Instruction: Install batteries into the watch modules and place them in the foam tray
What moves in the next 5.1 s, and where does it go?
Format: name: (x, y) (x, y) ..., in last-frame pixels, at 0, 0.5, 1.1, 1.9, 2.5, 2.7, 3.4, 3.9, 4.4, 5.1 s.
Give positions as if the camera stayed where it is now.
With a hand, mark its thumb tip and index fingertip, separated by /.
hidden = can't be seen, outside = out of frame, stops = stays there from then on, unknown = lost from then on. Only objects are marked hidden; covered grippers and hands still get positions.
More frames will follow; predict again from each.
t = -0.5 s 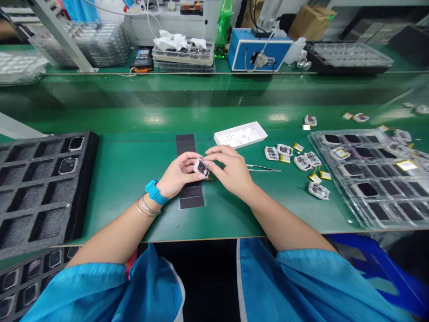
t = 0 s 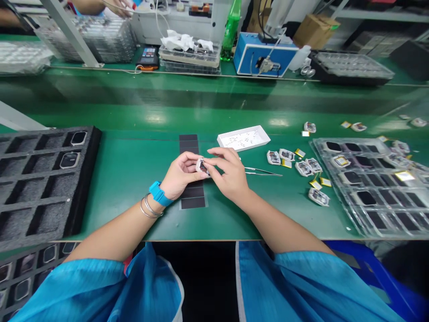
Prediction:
white watch module with attached yellow battery: (202, 166) (199, 160) (200, 162) (195, 156) (200, 164) (200, 164) (194, 158) (196, 156) (199, 165) (206, 173)
left hand: (209, 175)/(199, 159) (202, 167)/(198, 151) (206, 174)/(197, 154) (198, 161)/(193, 146) (204, 172)/(198, 153) (205, 173)/(198, 154) (196, 163)/(188, 148) (194, 159)/(189, 148) (200, 168)/(194, 155) (207, 174)/(206, 164)
right hand: (207, 163)/(202, 163) (209, 161)/(203, 156) (205, 166)/(200, 168) (250, 135)/(246, 134) (208, 163)/(205, 163) (207, 163)/(204, 166) (198, 174)/(201, 164) unknown

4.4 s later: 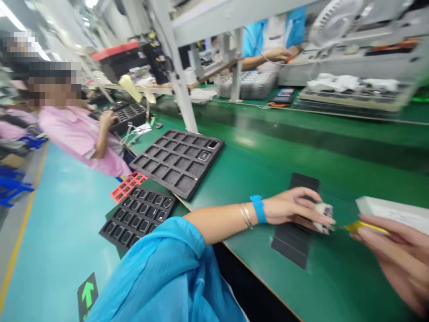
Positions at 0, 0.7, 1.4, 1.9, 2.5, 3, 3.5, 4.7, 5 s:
white watch module with attached yellow battery: (324, 217) (345, 235) (302, 201) (304, 206) (305, 206) (313, 218) (314, 220) (318, 221) (319, 211)
left hand: (330, 222)/(319, 201) (352, 239)/(344, 223) (309, 198)/(305, 195) (310, 203)/(311, 199) (311, 203)/(312, 199) (326, 216)/(324, 209) (327, 218)/(324, 212) (327, 223)/(332, 215) (321, 211)/(331, 205)

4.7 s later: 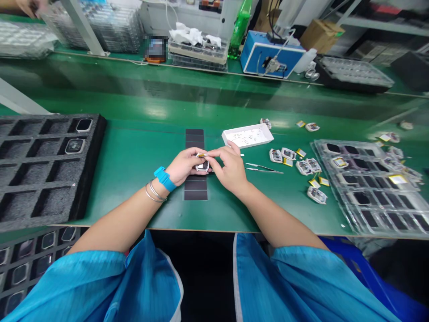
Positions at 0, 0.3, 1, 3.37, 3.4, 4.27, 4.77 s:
white watch module with attached yellow battery: (202, 164) (201, 155) (182, 139) (70, 167) stops
white watch module with attached yellow battery: (266, 123) (266, 123) (266, 123) (193, 158) (193, 159) (201, 155) (203, 155)
left hand: (206, 161)/(208, 154) (202, 155)/(206, 147) (186, 138)/(187, 128) (204, 174)/(204, 150) (205, 174)/(203, 150) (212, 169)/(200, 150) (212, 169)/(201, 150)
right hand: (207, 156)/(205, 159) (205, 161)/(201, 163) (205, 159)/(211, 139) (203, 164)/(203, 163) (203, 165)/(202, 163) (207, 160)/(202, 162) (207, 160)/(202, 162)

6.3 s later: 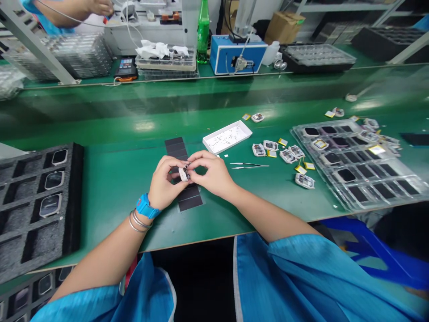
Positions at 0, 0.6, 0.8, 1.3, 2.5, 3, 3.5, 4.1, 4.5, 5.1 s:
white watch module with attached yellow battery: (184, 174) (185, 175) (185, 174) (182, 166) (181, 167) (183, 169) (186, 175) (177, 167) (187, 174) (178, 169)
left hand: (194, 181)/(185, 168) (194, 180)/(185, 169) (196, 181)/(185, 167) (187, 175)/(181, 154) (183, 174)/(177, 157) (185, 172)/(183, 158) (187, 178)/(187, 165) (178, 168)/(178, 157) (187, 175)/(189, 162) (182, 165)/(179, 163)
right hand: (189, 172)/(187, 172) (190, 171)/(188, 172) (191, 172)/(190, 174) (189, 169)/(188, 166) (191, 167)/(191, 170) (189, 166)/(190, 169) (186, 169)/(188, 165) (190, 162)/(189, 156) (189, 165)/(185, 159) (185, 158)/(181, 148)

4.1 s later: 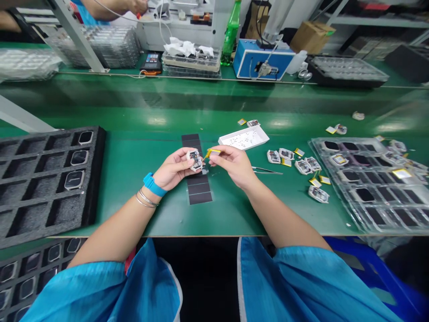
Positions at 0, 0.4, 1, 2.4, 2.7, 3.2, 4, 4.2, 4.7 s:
white watch module with attached yellow battery: (195, 160) (203, 168) (192, 164) (189, 164) (192, 169) stops
left hand: (197, 161)/(196, 152) (204, 169)/(205, 157) (198, 160)/(195, 157) (193, 158)/(193, 156) (198, 162)/(197, 158) (198, 163)/(196, 162) (197, 163)/(197, 158) (201, 165)/(198, 160) (200, 166)/(198, 160)
right hand: (209, 157)/(207, 151) (206, 159)/(203, 154) (202, 153)/(199, 143) (203, 159)/(206, 162) (195, 168)/(204, 165) (196, 169)/(206, 162) (197, 165)/(202, 156) (200, 156)/(204, 156) (200, 159)/(200, 160)

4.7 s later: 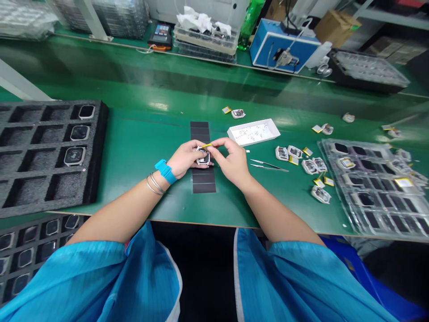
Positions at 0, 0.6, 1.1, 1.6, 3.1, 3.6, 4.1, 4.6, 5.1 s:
white watch module with attached yellow battery: (203, 157) (202, 148) (204, 149) (68, 168) (68, 185) stops
white watch module with attached yellow battery: (238, 114) (238, 114) (238, 114) (238, 114) (208, 147) (202, 148) (202, 150) stops
left hand: (208, 154)/(207, 149) (207, 149)/(206, 141) (212, 153)/(208, 132) (97, 168)/(69, 147) (211, 150)/(219, 143) (212, 161)/(205, 139) (215, 164)/(205, 141) stops
right hand: (209, 148)/(209, 149) (206, 153)/(202, 151) (203, 157)/(207, 138) (207, 139)/(207, 127) (212, 158)/(219, 146) (212, 153)/(209, 152) (213, 154)/(207, 156) (213, 154)/(207, 155) (213, 154)/(210, 158)

